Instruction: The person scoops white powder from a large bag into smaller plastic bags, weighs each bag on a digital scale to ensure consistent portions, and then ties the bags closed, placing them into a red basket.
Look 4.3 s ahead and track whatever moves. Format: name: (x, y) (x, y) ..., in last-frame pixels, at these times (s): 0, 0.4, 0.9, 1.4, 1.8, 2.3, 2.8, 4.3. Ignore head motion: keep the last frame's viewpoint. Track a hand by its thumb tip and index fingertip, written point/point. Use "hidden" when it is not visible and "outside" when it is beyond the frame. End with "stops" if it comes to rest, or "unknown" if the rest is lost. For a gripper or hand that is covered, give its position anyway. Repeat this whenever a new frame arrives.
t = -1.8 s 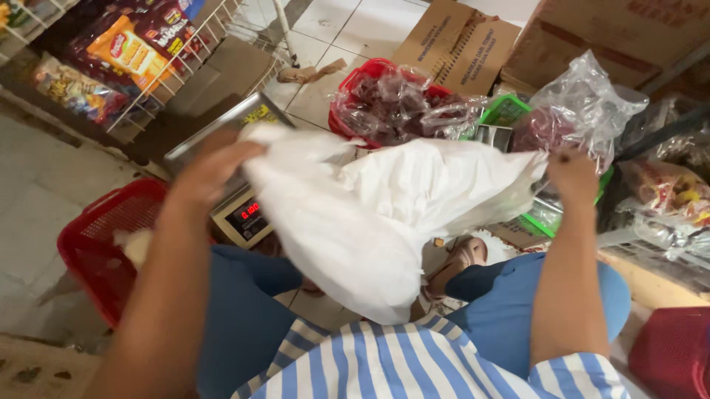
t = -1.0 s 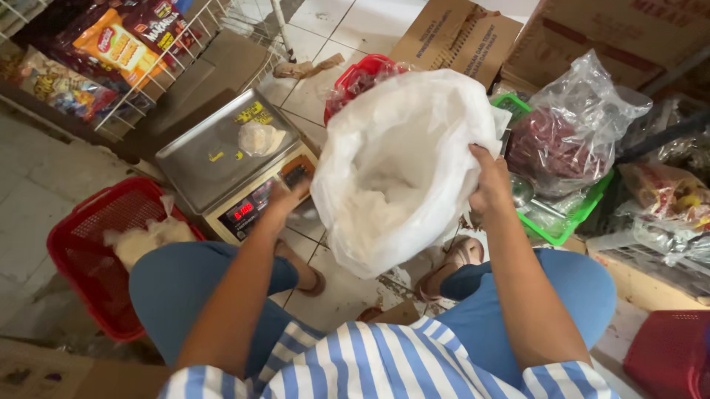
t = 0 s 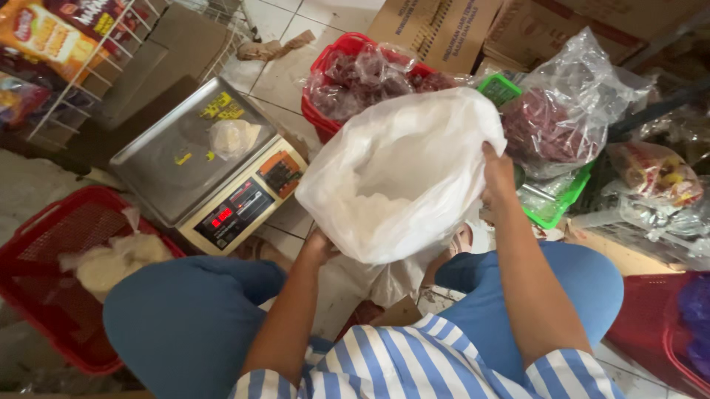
large white sack with plastic liner: (399, 177) (402, 176) (411, 163) (409, 164) (405, 150) (412, 150) (400, 162) (395, 146)
left hand: (334, 217)/(339, 218) (328, 206)/(333, 214) (351, 176)/(349, 173) (366, 209)/(333, 163) (303, 205)/(310, 182) (292, 194)/(297, 177) (285, 197)/(292, 190) (297, 195)/(309, 189)
right hand: (484, 145)/(479, 145) (489, 145)/(490, 140) (357, 231)/(359, 193) (416, 160)/(419, 160) (504, 117)/(505, 128) (527, 111)/(525, 105) (377, 208)/(384, 180) (459, 164)/(484, 140)

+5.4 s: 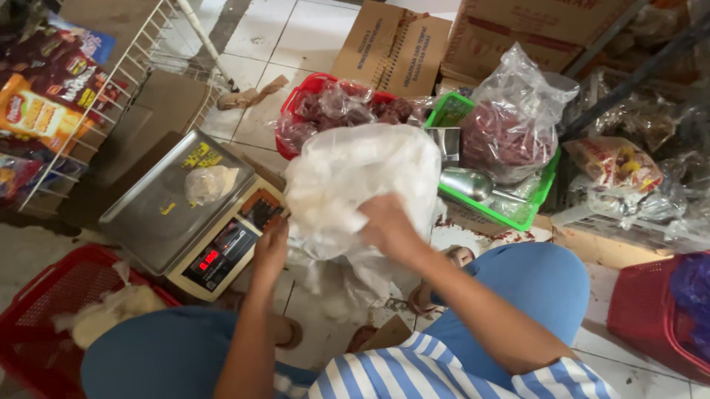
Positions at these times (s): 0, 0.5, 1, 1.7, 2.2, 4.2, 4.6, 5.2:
large white sack with plastic liner: (361, 199) (348, 217) (336, 225) (345, 254) (342, 258) hidden hidden (566, 284)
left hand: (283, 224)/(285, 221) (280, 235)/(285, 235) (244, 232)/(271, 232) (286, 252)/(297, 245) (281, 256)/(277, 233) (239, 185)/(250, 175) (262, 192)/(262, 177) (481, 252)/(490, 223)
right hand: (366, 234)/(361, 213) (385, 205)/(389, 183) (394, 190)/(385, 191) (402, 196)/(384, 203) (389, 220)/(391, 201) unknown

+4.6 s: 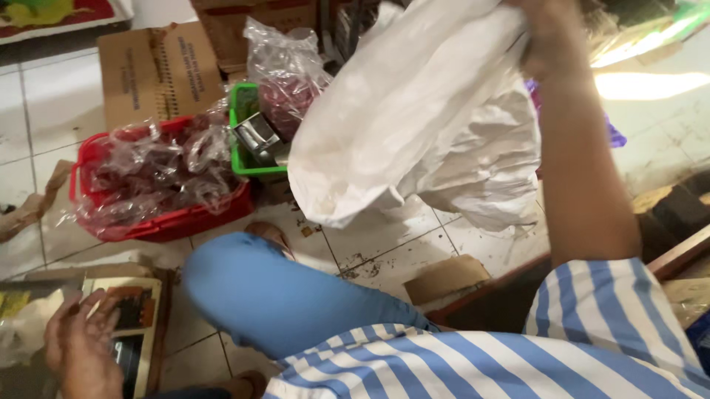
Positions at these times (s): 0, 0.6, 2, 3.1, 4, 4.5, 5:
large white sack with plastic liner: hidden (424, 147) (348, 119) (379, 157) (384, 179) (423, 160) (416, 171)
left hand: (91, 303)/(84, 288) (342, 186)/(330, 159) (284, 144)/(272, 130) (305, 154)/(305, 143) (300, 150)/(305, 146) (357, 169)/(342, 154) (358, 185)/(340, 162)

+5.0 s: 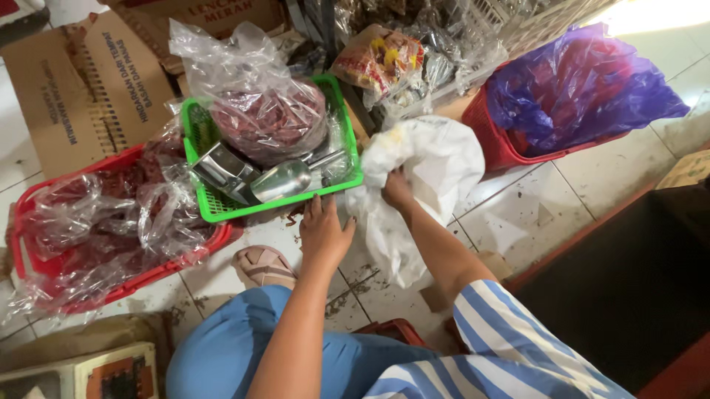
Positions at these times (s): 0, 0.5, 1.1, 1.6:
large white sack with plastic liner: (416, 188) (407, 198) stops
red bin with purple plastic bag: (566, 100) (566, 100) (574, 115) (504, 142)
left hand: (353, 220)/(330, 194) (351, 221)/(332, 196) (350, 225)/(329, 194) (363, 229)/(345, 199)
right hand: (386, 193)/(389, 177) (406, 193)/(401, 182) (494, 159)/(502, 146) (433, 205)/(442, 196)

